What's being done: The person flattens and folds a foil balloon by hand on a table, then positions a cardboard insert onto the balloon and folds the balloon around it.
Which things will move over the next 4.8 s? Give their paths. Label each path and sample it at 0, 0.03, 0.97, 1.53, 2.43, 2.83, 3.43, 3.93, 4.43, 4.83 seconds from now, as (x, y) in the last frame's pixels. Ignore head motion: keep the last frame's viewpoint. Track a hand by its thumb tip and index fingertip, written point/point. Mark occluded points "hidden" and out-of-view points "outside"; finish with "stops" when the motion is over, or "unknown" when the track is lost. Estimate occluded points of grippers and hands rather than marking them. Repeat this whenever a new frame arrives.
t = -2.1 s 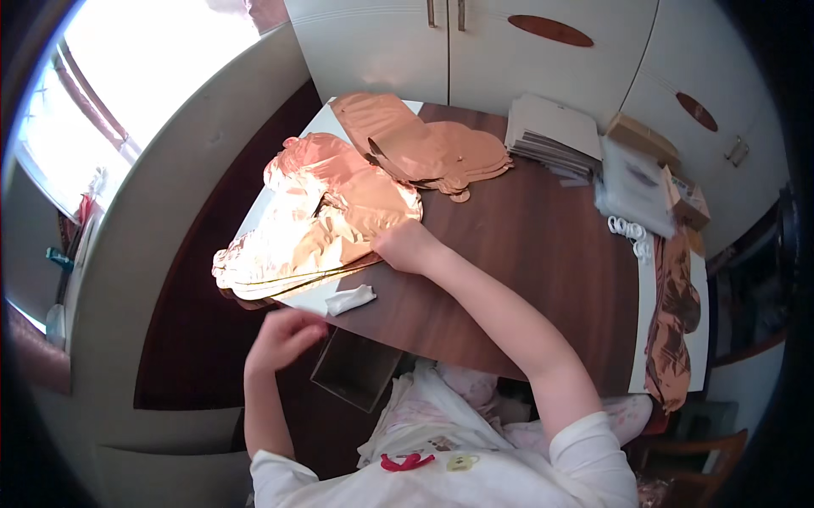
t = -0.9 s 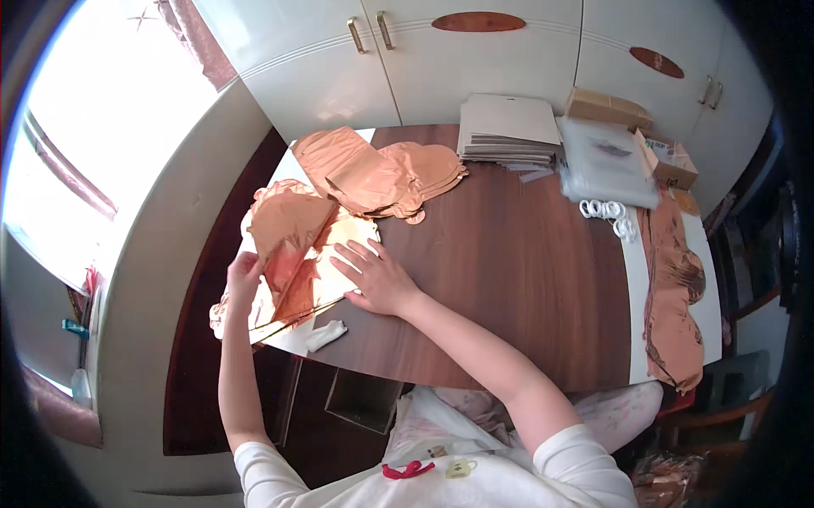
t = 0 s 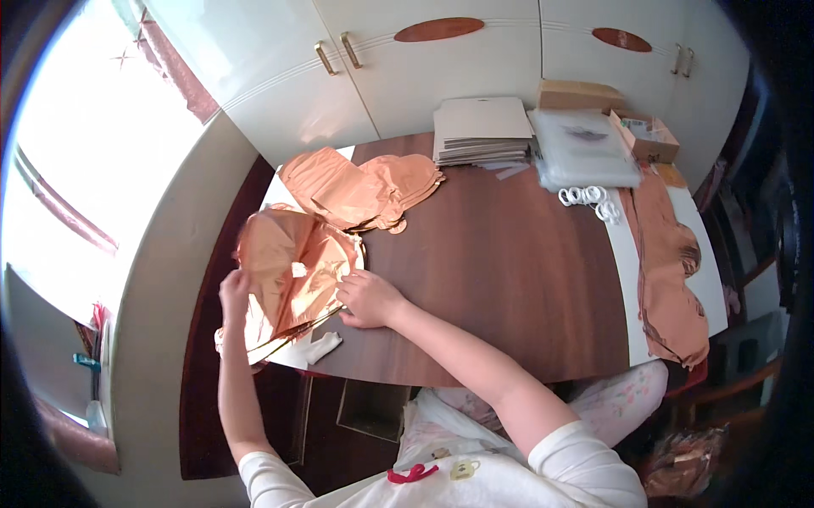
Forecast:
rose-gold foil letter A balloon: (282, 260) (270, 259) (375, 434) (468, 286) (489, 271) (505, 273) (504, 267) (516, 272) stops
left hand: (243, 273)/(245, 277) (234, 271)/(237, 276) (277, 463)/(280, 474) (359, 179)/(358, 181) (380, 269)/(387, 242) (413, 288)/(404, 245) (370, 305)/(392, 280) (452, 316)/(454, 277) (471, 317)/(470, 272) (569, 306)/(585, 272)
right hand: (341, 317)/(343, 298) (343, 316)/(344, 297) (455, 372)/(439, 225) (538, 320)/(535, 279) (576, 276)/(568, 260) (581, 270)/(573, 264) (576, 276)/(571, 270) (669, 494)/(644, 495) (653, 499)/(638, 484) (652, 331)/(661, 307)

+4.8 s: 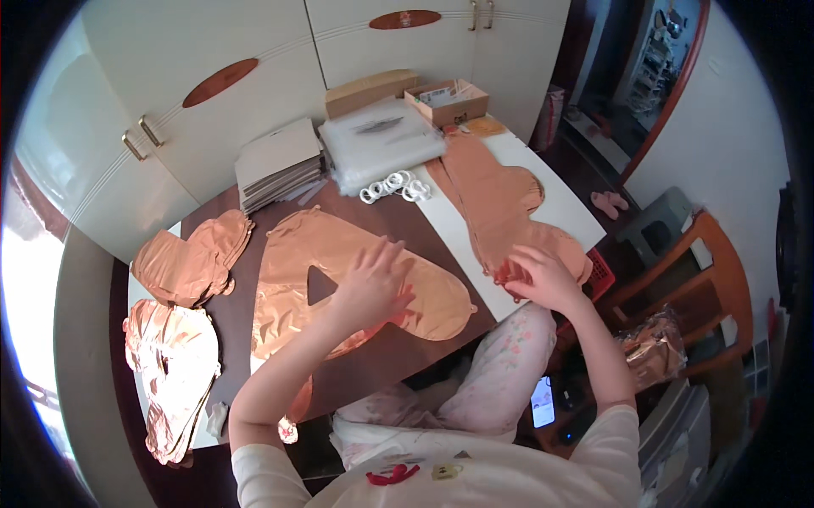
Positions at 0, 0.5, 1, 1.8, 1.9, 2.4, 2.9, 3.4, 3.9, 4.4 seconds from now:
rose-gold foil letter B balloon: (502, 210) (501, 218) (502, 219) (615, 173) (613, 181) (507, 276) (503, 286) (497, 283) (393, 268) (364, 298)
left hand: (408, 294)/(410, 258) (467, 279)/(470, 252) (479, 279)/(481, 259) (500, 258)/(495, 213) (493, 247)/(488, 210) (492, 266)/(477, 234) (518, 264)/(529, 223) (506, 279)/(517, 237) (335, 179)/(331, 179) (278, 251)/(259, 244)
right hand: (513, 279)/(512, 254) (513, 275)/(512, 272) (516, 273)/(519, 274) (653, 147)/(647, 147) (632, 149)/(629, 140) (480, 351)/(472, 347) (470, 376)/(460, 371) (453, 381)/(445, 374) (433, 369)/(424, 362) (363, 392)/(368, 378)

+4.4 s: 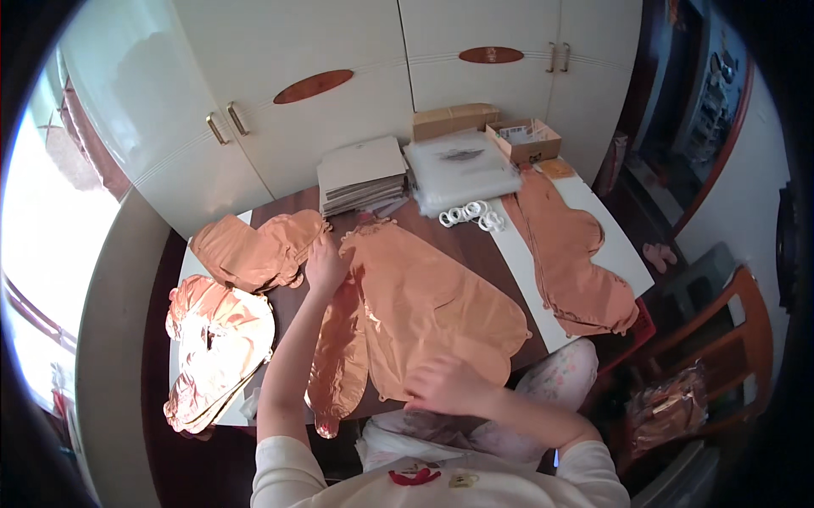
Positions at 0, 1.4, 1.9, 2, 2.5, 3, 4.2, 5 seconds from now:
rose-gold foil letter B balloon: (432, 311) (413, 310) stops
right hand: (412, 399)/(420, 386) (463, 321)/(456, 303) (434, 375)/(415, 367) (396, 443)/(368, 443) outside (304, 358)/(275, 350) (307, 270)/(312, 269) (290, 274)/(294, 270)

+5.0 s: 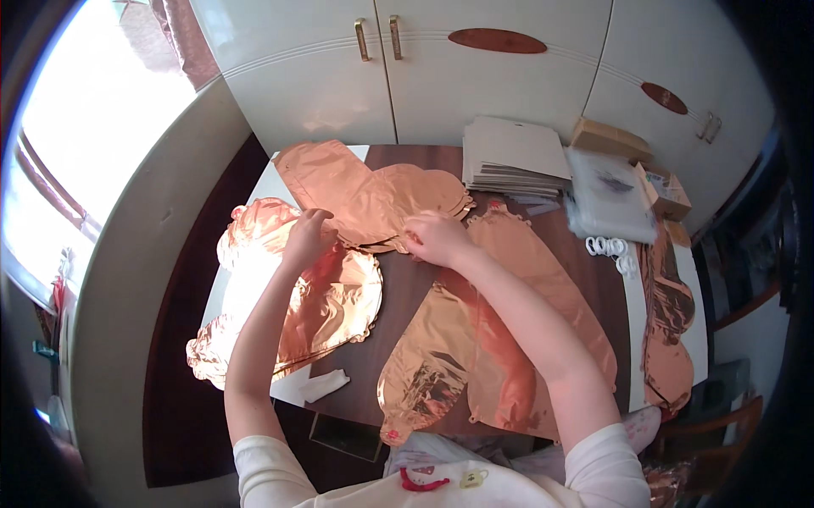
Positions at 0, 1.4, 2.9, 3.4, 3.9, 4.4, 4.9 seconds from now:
rose-gold foil letter Y balloon: (371, 201) (364, 197) (402, 128) (541, 321) (510, 333) (533, 336) (521, 329)
left hand: (332, 232)/(328, 216) (338, 241)/(339, 232) (345, 241)/(354, 225) (405, 259)/(427, 277) (424, 288)/(424, 288) (473, 247)/(473, 247) (458, 258)/(458, 240)
right hand: (403, 240)/(408, 236) (380, 239)/(382, 230) (470, 82)/(472, 71) (549, 372)/(548, 361) (517, 416)/(516, 408) (508, 431)/(509, 419) (549, 299)/(545, 283)

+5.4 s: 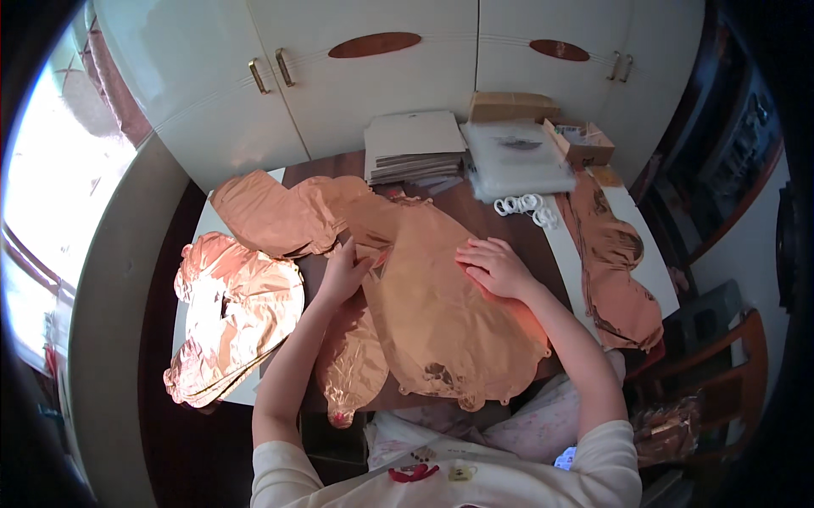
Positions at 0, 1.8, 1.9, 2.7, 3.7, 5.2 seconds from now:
left hand: (367, 258)/(363, 235) (412, 305)/(398, 258) (412, 305)/(397, 258) (412, 307)/(397, 259) (411, 306)/(417, 273) (411, 307)/(413, 276)
right hand: (469, 269)/(458, 257) (469, 282)/(463, 257) (469, 282)/(463, 257) (466, 279)/(485, 263) (452, 325)/(447, 283) (464, 304)/(444, 245)

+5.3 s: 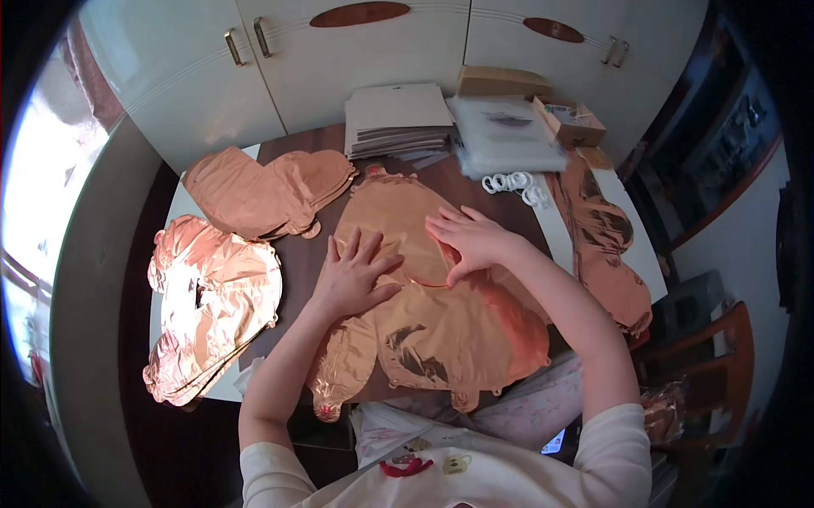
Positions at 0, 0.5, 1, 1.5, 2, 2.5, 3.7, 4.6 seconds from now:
rose-gold foil letter Y balloon: (435, 298) (436, 301) (434, 303) (436, 304) (431, 308) (429, 310) (442, 306) (416, 303)
left hand: (395, 287)/(396, 256) (436, 283)/(438, 272) (432, 266)/(426, 238) (435, 286)/(429, 222) (434, 288)/(438, 239) (414, 342)/(431, 276) unknown
right hand: (453, 287)/(429, 223) (446, 291)/(425, 218) (447, 292)/(425, 214) (452, 291)/(438, 256) (459, 310)/(442, 282) (459, 320)/(443, 283) (519, 388)/(500, 368) (436, 391)/(422, 371)

